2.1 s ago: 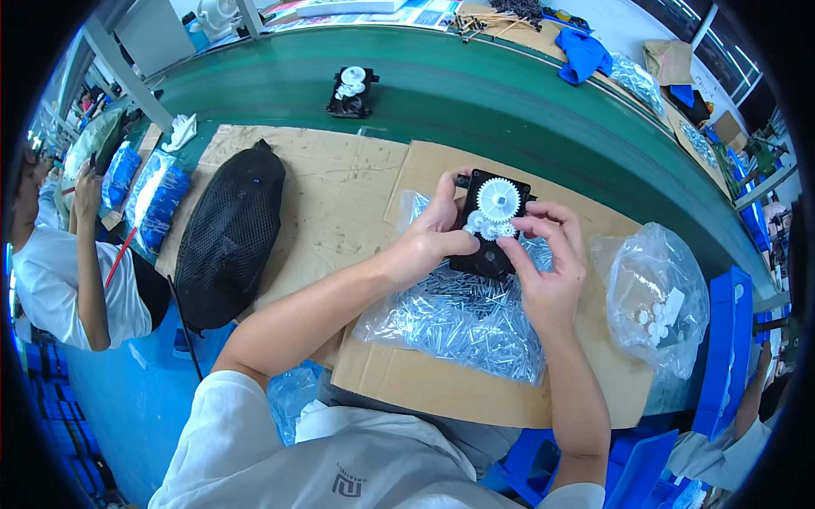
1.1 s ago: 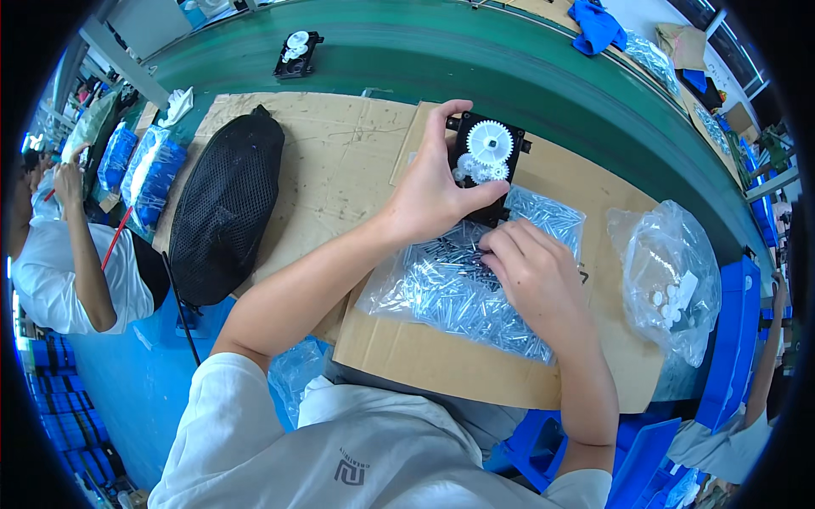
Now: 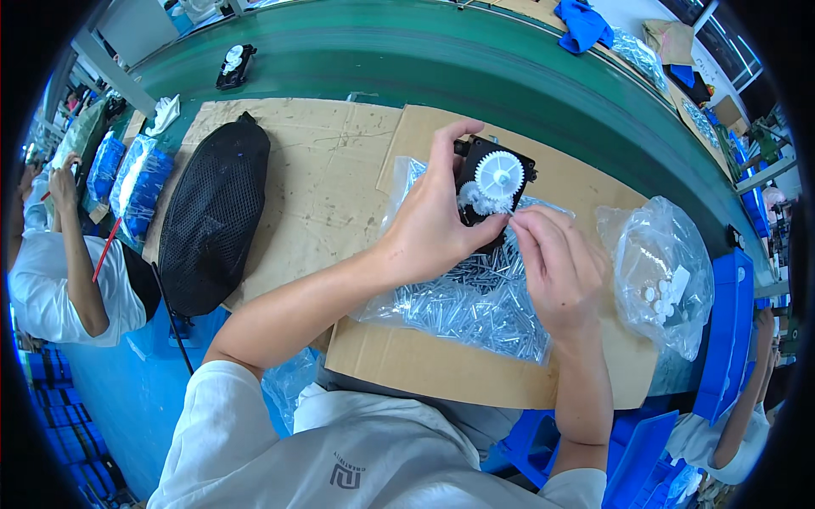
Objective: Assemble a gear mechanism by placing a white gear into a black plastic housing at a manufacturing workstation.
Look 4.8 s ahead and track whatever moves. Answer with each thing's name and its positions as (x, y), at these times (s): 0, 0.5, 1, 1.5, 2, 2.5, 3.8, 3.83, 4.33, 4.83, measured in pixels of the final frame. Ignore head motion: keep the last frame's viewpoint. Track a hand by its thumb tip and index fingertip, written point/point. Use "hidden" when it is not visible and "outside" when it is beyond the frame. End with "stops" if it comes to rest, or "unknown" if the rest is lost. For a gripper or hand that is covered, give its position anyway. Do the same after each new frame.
black gear housing: (492, 190) (485, 193) (417, 179) (411, 185) (394, 102) (407, 68) (311, 64) stops
black gear housing: (735, 237) (735, 237) (735, 237) (735, 237) (735, 237) (735, 237) (687, 180) (688, 178) (604, 209) (545, 226)
small white gear: hidden hidden hidden hidden hidden (633, 266) (685, 216) (684, 214) (580, 216) (545, 235)
left hand: (494, 218)/(479, 124) (495, 225)/(491, 137) (478, 217)/(466, 120) (465, 224)/(463, 129) (452, 119)/(427, 65) (441, 75)/(439, 46) (662, 195)/(659, 164) (659, 193)/(656, 162) (554, 228)/(543, 153) (526, 252)/(517, 151)
right hand: (520, 228)/(524, 216) (516, 227)/(522, 218) (507, 228)/(511, 216) (494, 237)/(524, 201) (646, 279)/(656, 270) (629, 275)/(633, 260) (671, 222)/(688, 218) (670, 221)/(688, 216) (577, 229)/(594, 213) (539, 245)/(548, 234)

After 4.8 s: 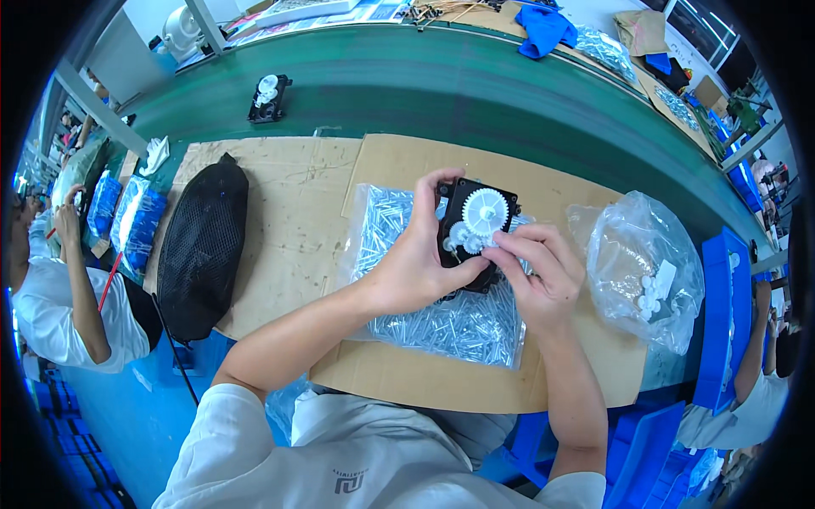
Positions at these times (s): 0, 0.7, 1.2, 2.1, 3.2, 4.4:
black gear housing: (475, 233) (419, 211) (394, 208) (397, 214) (399, 225) (421, 228)
small white gear: (493, 241) (442, 200) (448, 209) (463, 235) (464, 235) hidden
left hand: (479, 259)/(457, 164) (444, 219)/(425, 143) (448, 223)/(431, 147) (459, 251)/(449, 170) (463, 250)/(447, 171) (457, 266)/(445, 191)
right hand: (490, 252)/(494, 240) (484, 268)/(482, 250) (463, 283)/(462, 280) (488, 251)/(486, 243) (474, 243)/(473, 239) (475, 266)/(502, 193)

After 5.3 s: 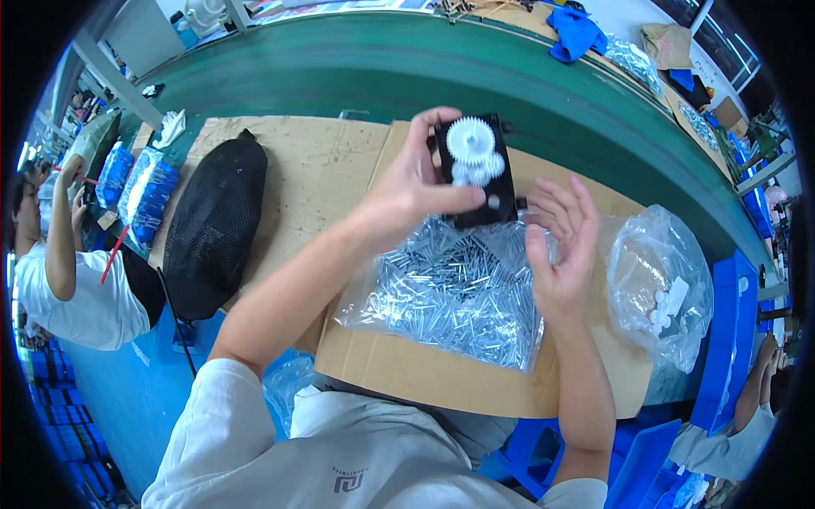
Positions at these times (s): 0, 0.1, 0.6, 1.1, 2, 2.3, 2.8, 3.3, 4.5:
black gear housing: (475, 171) (478, 126) (461, 83) (340, 62) stops
small white gear: (493, 165) (490, 121) hidden hidden hidden hidden hidden hidden hidden
left hand: (479, 195)/(462, 119) (477, 150)/(466, 83) (455, 85)/(439, 57) (455, 127)/(464, 128) (457, 135)/(469, 138) (439, 136)/(451, 137) (435, 133)/(449, 137) (437, 134)/(449, 141) (446, 132)/(460, 137)
right hand: (520, 232)/(556, 177) (532, 224)/(567, 175) (525, 228)/(532, 192) (522, 237)/(514, 216) (112, 174)/(151, 116) (492, 366)/(497, 324) (593, 308)/(582, 296) (653, 318)/(648, 303) (595, 304)/(601, 279)

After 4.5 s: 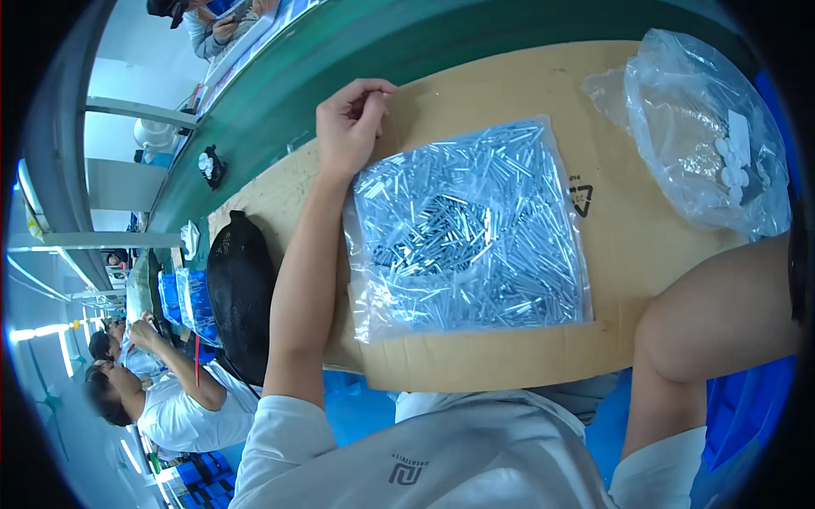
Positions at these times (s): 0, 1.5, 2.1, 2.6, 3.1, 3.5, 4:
black gear housing: hidden hidden hidden hidden outside hidden (377, 148)
left hand: (379, 106)/(396, 100) (381, 106)/(398, 101) (389, 107)/(405, 102) (395, 108)/(409, 103) (391, 108)/(405, 103) (390, 110)/(403, 104) (399, 119)/(407, 93)

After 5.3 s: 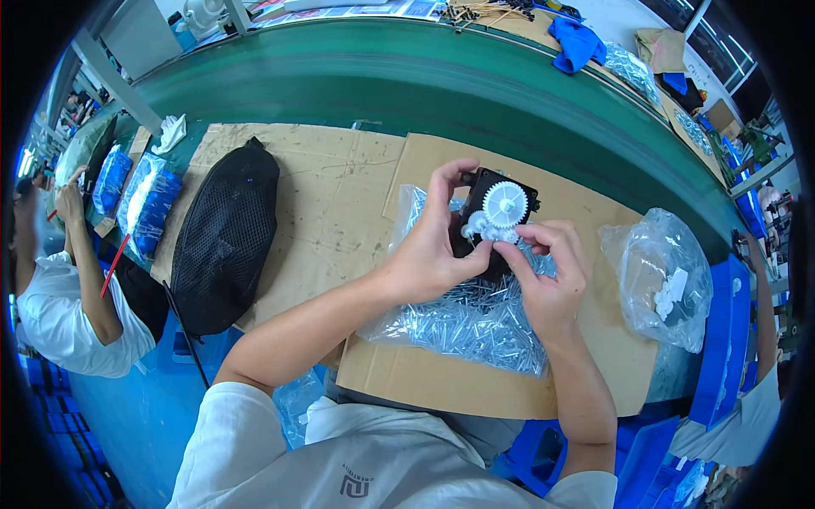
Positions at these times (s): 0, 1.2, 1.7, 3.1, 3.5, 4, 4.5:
black gear housing: (493, 221) (436, 209) (463, 212) (487, 226) (493, 228) (497, 225) (490, 233)
small white gear: (508, 235) (485, 208) (485, 216) (495, 238) hidden hidden hidden
left hand: (487, 249)/(473, 170) (482, 224)/(460, 147) (480, 233)/(465, 154) (482, 252)/(491, 182) (490, 255)/(487, 187) (489, 255)/(469, 181) (482, 263)/(463, 187)
right hand: (499, 247)/(517, 235) (479, 299)/(477, 291) (514, 270)/(512, 261) (511, 255)/(512, 250) (506, 258)/(513, 254) (504, 260)/(511, 251) (503, 266)/(504, 253)

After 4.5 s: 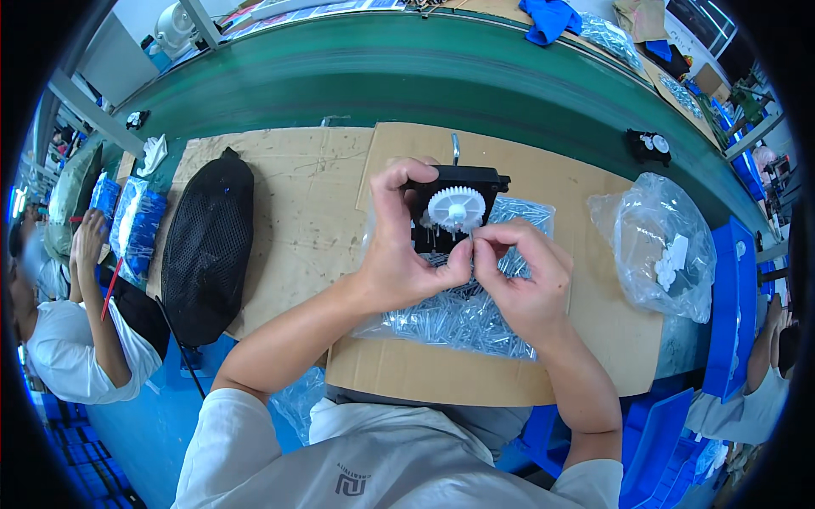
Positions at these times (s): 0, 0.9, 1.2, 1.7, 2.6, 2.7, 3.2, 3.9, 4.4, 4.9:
black gear housing: (453, 213) (463, 114) (466, 75) (337, 70) stops
black gear housing: (648, 148) (648, 148) (648, 148) (648, 148) (435, 186) (438, 190) (461, 218) (449, 215) (424, 189) (448, 210)
small white gear: hidden hidden hidden (677, 252) (497, 184) (486, 206) (477, 224) (460, 221) (441, 193) (459, 218)
left hand: (459, 246)/(426, 168) (445, 115)/(410, 74) (455, 74)/(431, 47) (566, 107)/(564, 74) (435, 190)/(425, 139) (437, 203)/(431, 144) (466, 253)/(456, 156) (462, 233)/(443, 148) (444, 207)/(419, 131) (457, 237)/(443, 154)
right hand: (483, 248)/(479, 233) (665, 221)/(668, 219) (652, 254)/(656, 248) (667, 260)/(676, 254) (509, 211)/(504, 191) (490, 224)/(491, 202) (481, 239)/(483, 223) (478, 244)/(464, 223) (486, 277)/(480, 268) (486, 266)/(476, 257)

